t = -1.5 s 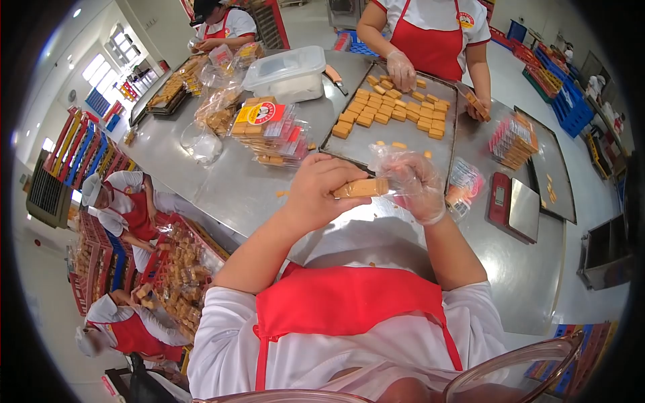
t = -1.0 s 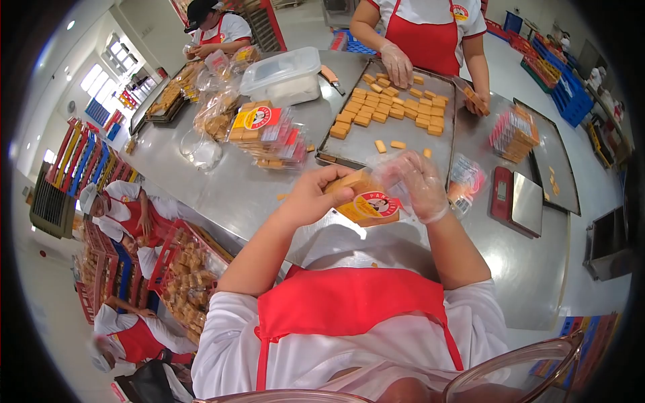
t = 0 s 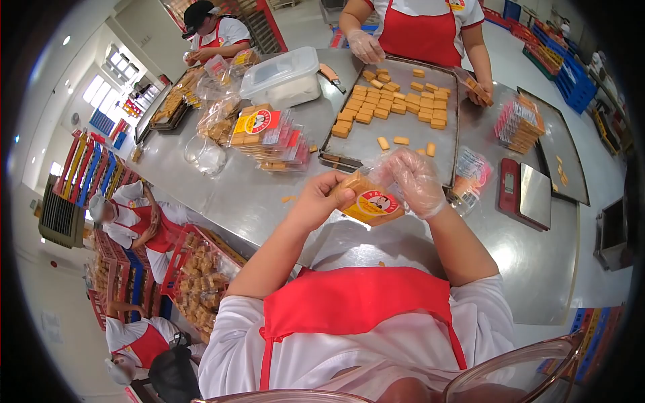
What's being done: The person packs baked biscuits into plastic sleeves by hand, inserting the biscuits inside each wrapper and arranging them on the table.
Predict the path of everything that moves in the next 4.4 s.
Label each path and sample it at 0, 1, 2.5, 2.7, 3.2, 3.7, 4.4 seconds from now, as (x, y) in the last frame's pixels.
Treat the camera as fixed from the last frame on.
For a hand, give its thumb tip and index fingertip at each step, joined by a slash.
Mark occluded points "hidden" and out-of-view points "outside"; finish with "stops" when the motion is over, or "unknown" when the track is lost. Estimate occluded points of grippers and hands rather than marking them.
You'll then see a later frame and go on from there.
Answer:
clear labelled sleeve of biscuits: (369, 199) (363, 209) (344, 231) (344, 228) (341, 232) (344, 241) (351, 244)
single golden biscuit: hidden hidden (388, 157) (390, 159) (383, 155) (357, 222) hidden
left hand: (353, 194)/(357, 183) (339, 197)/(342, 185) (338, 237)/(332, 225) (335, 237)/(327, 226) (326, 238)/(322, 222) (332, 246)/(333, 230) (339, 250)/(341, 220)
right hand: (391, 162)/(389, 172) (385, 188)/(382, 177) (395, 158)/(396, 157) (398, 161)/(399, 158) (386, 164)/(386, 154) (371, 216)/(366, 213) (373, 226)/(367, 223)

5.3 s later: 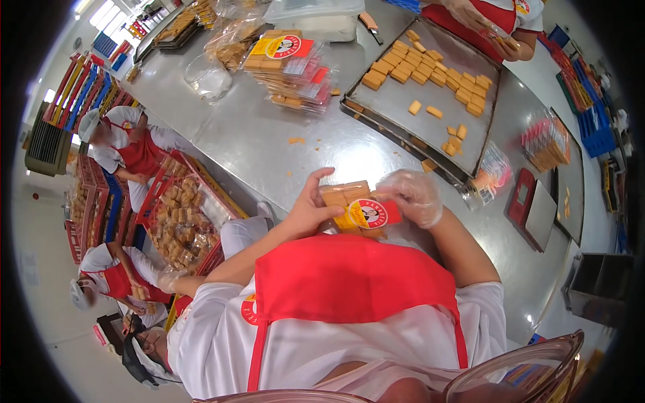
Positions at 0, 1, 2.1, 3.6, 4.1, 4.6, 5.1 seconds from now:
clear labelled sleeve of biscuits: (358, 210) (352, 215) (348, 212) (343, 218) stops
left hand: (344, 212)/(333, 170) (329, 203)/(338, 179) (345, 207)/(342, 183) (345, 212)/(342, 185) (344, 212)/(342, 185) (343, 215)/(343, 190) (342, 229)/(341, 201)
right hand: (383, 202)/(379, 191) (398, 219)/(391, 207) (394, 209)/(392, 200) (384, 214)/(384, 210) (385, 212)/(377, 210) (381, 217)/(376, 216) (373, 227)/(364, 208)

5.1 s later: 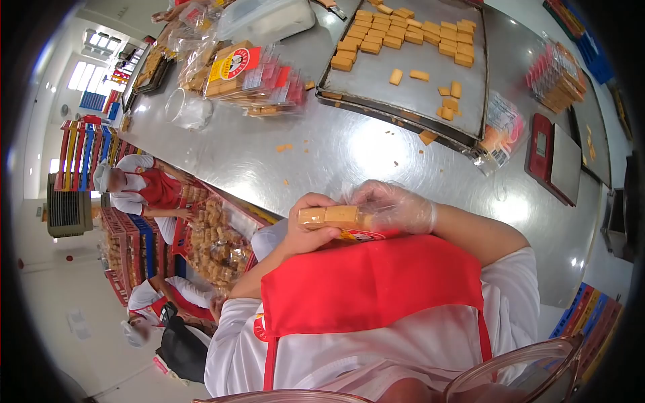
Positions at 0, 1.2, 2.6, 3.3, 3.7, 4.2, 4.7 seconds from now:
clear labelled sleeve of biscuits: (343, 220) (356, 194) (560, 170) (560, 170) (560, 170) (563, 170) (580, 231)
left hand: (335, 236)/(329, 206) (305, 175)/(327, 163) (307, 179)/(291, 156) (305, 178)/(300, 168) (284, 175)/(288, 171) (298, 179)/(295, 173) (299, 183)/(295, 176)
right hand: (365, 228)/(354, 208) (372, 177)/(375, 180) (595, 234)/(592, 230) (591, 213)/(581, 213) (585, 207)/(573, 216) (567, 197)/(560, 202) (585, 251)/(584, 253)

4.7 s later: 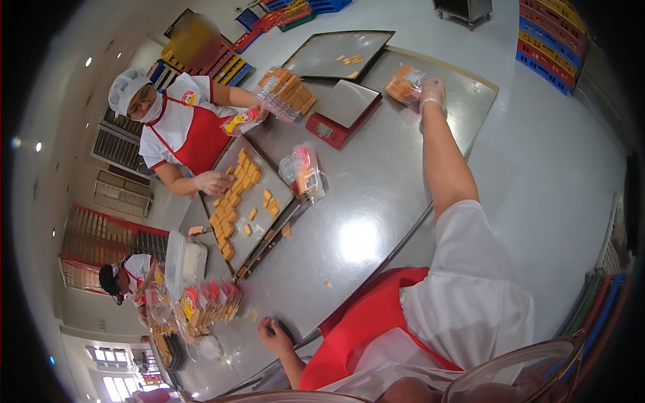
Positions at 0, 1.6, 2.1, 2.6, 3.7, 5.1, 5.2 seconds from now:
clear labelled sleeve of biscuits: (407, 87) hidden hidden hidden (378, 93) stops
clear labelled sleeve of biscuits: (190, 305) (190, 305) (190, 305) (190, 305) (191, 301) (348, 106) (348, 106)

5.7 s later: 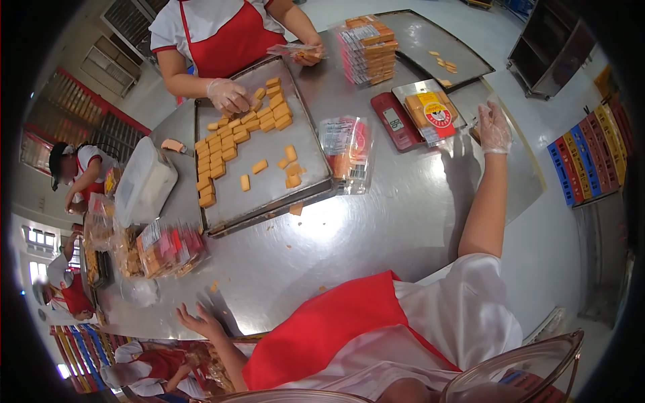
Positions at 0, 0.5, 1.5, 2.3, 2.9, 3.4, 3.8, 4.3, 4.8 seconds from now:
clear labelled sleeve of biscuits: (431, 114) (431, 114) (430, 114) (135, 241) (146, 250) stops
left hand: (196, 306)/(181, 305) (196, 306)/(183, 305) (202, 307)/(186, 305) (131, 291)/(127, 276) (138, 278)/(139, 271) (138, 279)/(137, 270) (164, 339)/(167, 333) outside outside/(420, 365)
right hand: (480, 108)/(490, 104) (469, 112)/(479, 110) (456, 118)/(460, 108) (129, 218)/(127, 208) (137, 238)/(136, 222) (133, 244)/(142, 228) (179, 181)/(178, 168) (361, 156)/(346, 150) (385, 134)/(372, 127)

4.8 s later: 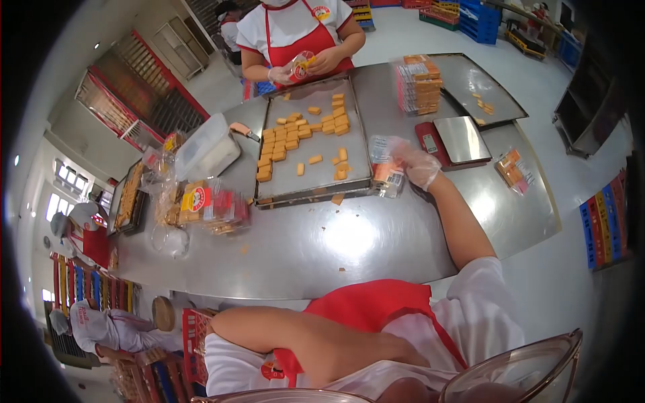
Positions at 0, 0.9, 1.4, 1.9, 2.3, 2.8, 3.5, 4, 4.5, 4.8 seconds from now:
empty printed plastic sleeve: (387, 163) (387, 166) (390, 160) (323, 252) (288, 262) (281, 264) stops
small bunch of golden biscuits: hidden hidden hidden hidden (336, 133) (336, 133) (335, 133) (309, 158) (297, 170) (299, 167)
left hand: (382, 342)/(413, 312) (399, 154)/(390, 157) (381, 136)/(378, 138) (313, 249)/(314, 243) (305, 266)/(299, 253) (297, 267)/(290, 259) (297, 265)/(294, 257) (287, 259)/(285, 260) stops
right hand: (417, 152)/(407, 144) (435, 163)/(433, 156) (436, 162)/(433, 153) (434, 161)/(432, 155) (413, 165)/(407, 159) (338, 135)/(336, 132) (334, 134)/(332, 129) (310, 161)/(305, 150) (299, 173)/(289, 163) (301, 172)/(291, 159)

